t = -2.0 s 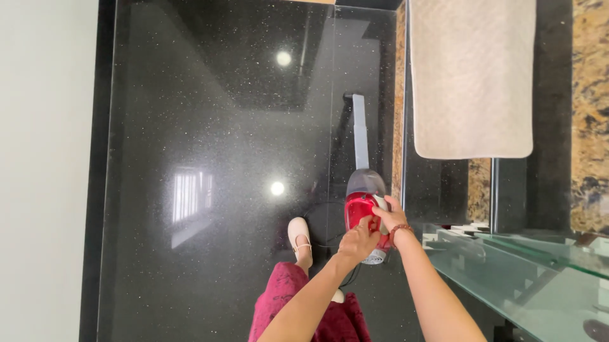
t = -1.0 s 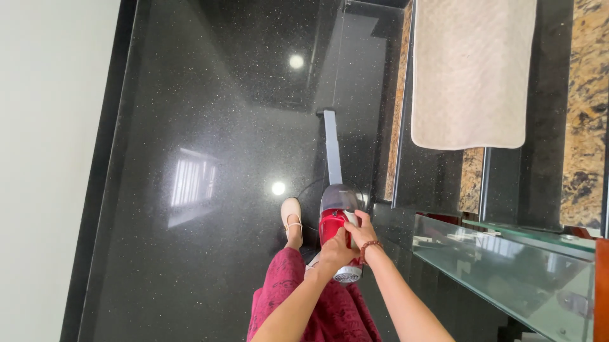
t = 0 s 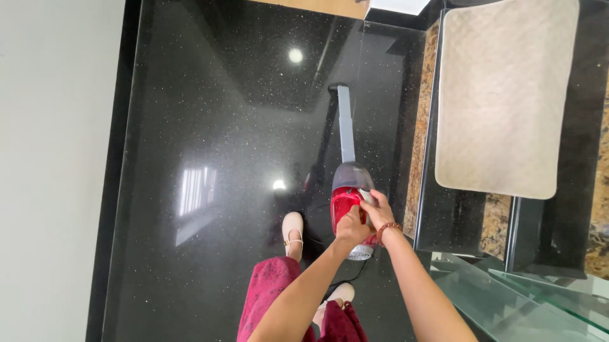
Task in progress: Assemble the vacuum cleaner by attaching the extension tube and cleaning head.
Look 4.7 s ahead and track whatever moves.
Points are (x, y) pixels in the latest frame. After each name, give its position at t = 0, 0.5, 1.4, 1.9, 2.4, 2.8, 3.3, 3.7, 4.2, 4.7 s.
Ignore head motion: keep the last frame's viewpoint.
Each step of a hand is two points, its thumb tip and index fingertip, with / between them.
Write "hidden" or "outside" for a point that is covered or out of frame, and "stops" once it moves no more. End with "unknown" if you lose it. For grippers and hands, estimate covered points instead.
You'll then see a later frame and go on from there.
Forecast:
red and grey vacuum cleaner with extension tube: (352, 186) (346, 153) (317, 234) (299, 249) (285, 180) (282, 137) (276, 144) (270, 184) (265, 242) (255, 234)
left hand: (374, 229)/(359, 210) (367, 194)/(349, 174) (332, 283)/(321, 259) (311, 301)/(303, 276) (297, 227)/(289, 203) (296, 178)/(288, 159) (289, 188)/(281, 168) (284, 230)/(274, 209) (278, 295)/(269, 270) (266, 284)/(260, 261)
right hand: (362, 201)/(371, 190) (355, 166)/(364, 156) (323, 249)/(335, 235) (305, 266)/(318, 252) (295, 197)/(307, 186) (292, 152)/(304, 143) (284, 161)/(297, 152) (277, 200)/(290, 188) (273, 257)/(287, 242) (263, 248)/(277, 233)

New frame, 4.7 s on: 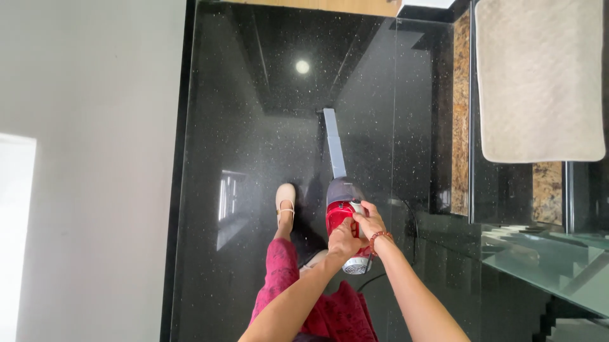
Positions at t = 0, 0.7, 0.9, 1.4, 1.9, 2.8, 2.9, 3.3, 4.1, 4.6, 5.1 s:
red and grey vacuum cleaner with extension tube: (345, 200) (340, 112) (339, 102) (323, 122) (325, 188) (300, 179) (294, 164) (278, 117) (275, 149) (281, 212) (260, 194)
left hand: (368, 242)/(355, 224) (357, 146)/(346, 132) (356, 136)/(345, 122) (344, 160)/(332, 147) (347, 229)/(335, 211) (321, 219)/(311, 202) (314, 201)/(304, 185) (297, 148)/(286, 134) (296, 183)/(286, 170) (303, 249)/(293, 233) (279, 232)/(271, 215)
right hand: (355, 213)/(363, 201) (352, 129)/(359, 122) (350, 116)/(357, 109) (333, 136)/(343, 129) (335, 201)/(345, 190) (313, 193)/(321, 181) (307, 177)/(315, 166) (290, 130)/(298, 120) (287, 162)/(295, 151) (291, 224)/(299, 207) (270, 207)/(279, 192)

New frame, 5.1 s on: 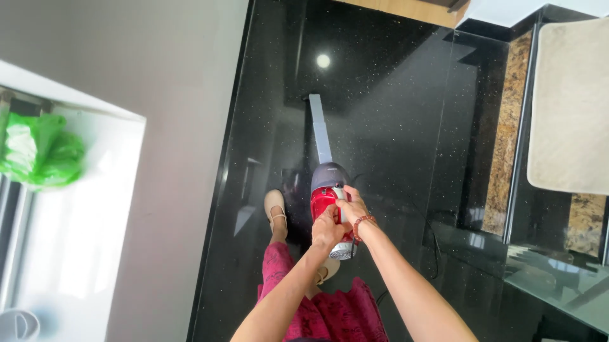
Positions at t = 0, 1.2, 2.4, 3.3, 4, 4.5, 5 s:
red and grey vacuum cleaner with extension tube: (329, 185) (292, 128) (279, 188) (262, 106) (266, 173) (275, 225) (283, 208)
left hand: (350, 225)/(340, 207) (307, 164)/(298, 153) (296, 227)/(285, 211) (272, 137)/(265, 126) (284, 210)/(274, 196) (297, 264)/(283, 248) (300, 248)/(290, 233)
right hand: (339, 199)/(345, 186) (299, 146)/(308, 134) (286, 201)/(295, 186) (264, 117)/(275, 107) (270, 189)/(279, 172) (282, 240)/(288, 220) (289, 224)/(297, 207)

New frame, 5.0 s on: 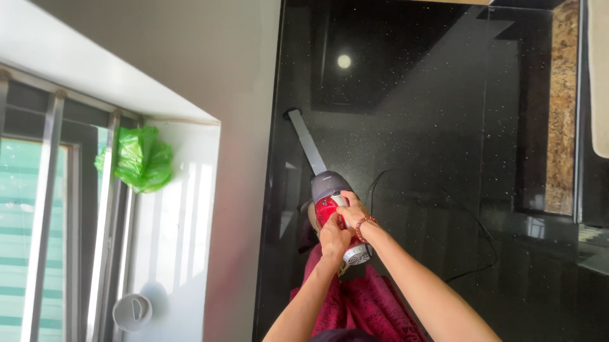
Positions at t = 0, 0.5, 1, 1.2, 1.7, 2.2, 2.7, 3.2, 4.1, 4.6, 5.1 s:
red and grey vacuum cleaner with extension tube: (331, 193) (330, 135) (329, 141) (333, 160) (358, 221) (401, 254) (385, 208) (386, 168) (417, 151) (413, 130) (391, 102)
left hand: (354, 229)/(341, 215) (346, 167)/(337, 158) (346, 174)/(336, 167) (350, 195)/(340, 185) (383, 260)/(370, 244) (421, 289)/(407, 273) (407, 234)/(394, 226) (419, 198)/(399, 192) (435, 165)/(432, 167) (438, 142)/(435, 149) (422, 107)/(417, 115)
right hand: (339, 207)/(344, 191) (334, 148)/(341, 136) (334, 156)/(343, 144) (338, 176)/(345, 162) (366, 236)/(371, 218) (409, 270)/(413, 251) (429, 231)/(436, 242) (427, 181)/(422, 163) (468, 174)/(467, 159) (603, 109)/(592, 98) outside

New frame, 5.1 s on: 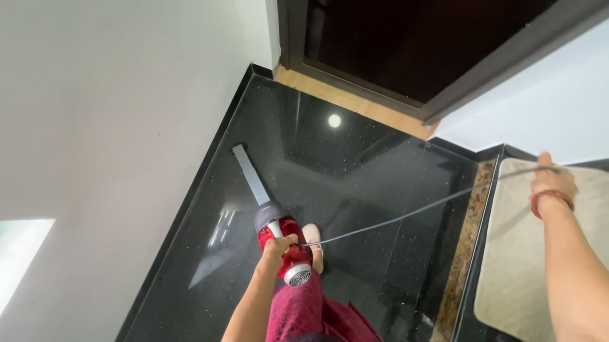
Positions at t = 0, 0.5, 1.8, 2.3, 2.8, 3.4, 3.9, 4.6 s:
red and grey vacuum cleaner with extension tube: (273, 220) (288, 203) (310, 165) (306, 163) (321, 128) (327, 112) (329, 110) (321, 136)
left hand: (297, 236)/(294, 239) (313, 219)/(305, 224) (342, 161)/(339, 164) (337, 147)/(334, 157) (352, 104)/(344, 117) (361, 70)/(345, 86) (372, 76)/(354, 91) (363, 112)/(351, 123)
right hand: (543, 158)/(538, 183) (374, 45)/(378, 18) (249, 54)/(241, 51) (275, 84)/(263, 90) (311, 109)/(314, 112) (339, 103)/(321, 100) (342, 99)/(328, 87) (335, 128)/(318, 116)

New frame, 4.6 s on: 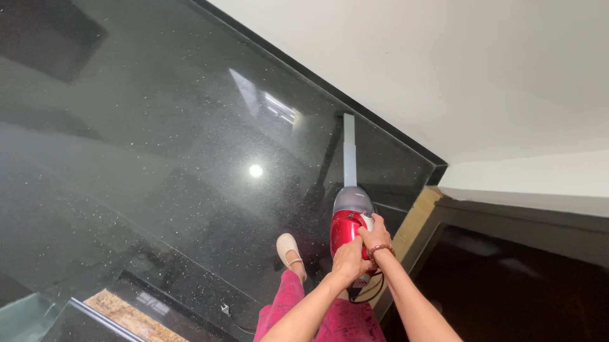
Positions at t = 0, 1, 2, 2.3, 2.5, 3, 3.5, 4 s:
red and grey vacuum cleaner with extension tube: (353, 210) (384, 214) (422, 245) (402, 230) (397, 216) (376, 169) (347, 121) (365, 141)
left hand: (373, 263)/(362, 246) (397, 253)/(395, 244) (427, 283)/(421, 268) (410, 266)/(404, 255) (405, 254)/(399, 241) (393, 208)/(387, 193) (369, 159)/(362, 146) (383, 166)/(375, 154)
right hand: (359, 228)/(375, 212) (394, 233)/(400, 243) (426, 264)/(428, 275) (410, 252)/(417, 256) (405, 232)/(409, 236) (389, 182)/(396, 185) (359, 131)/(370, 135) (378, 153)/(390, 153)

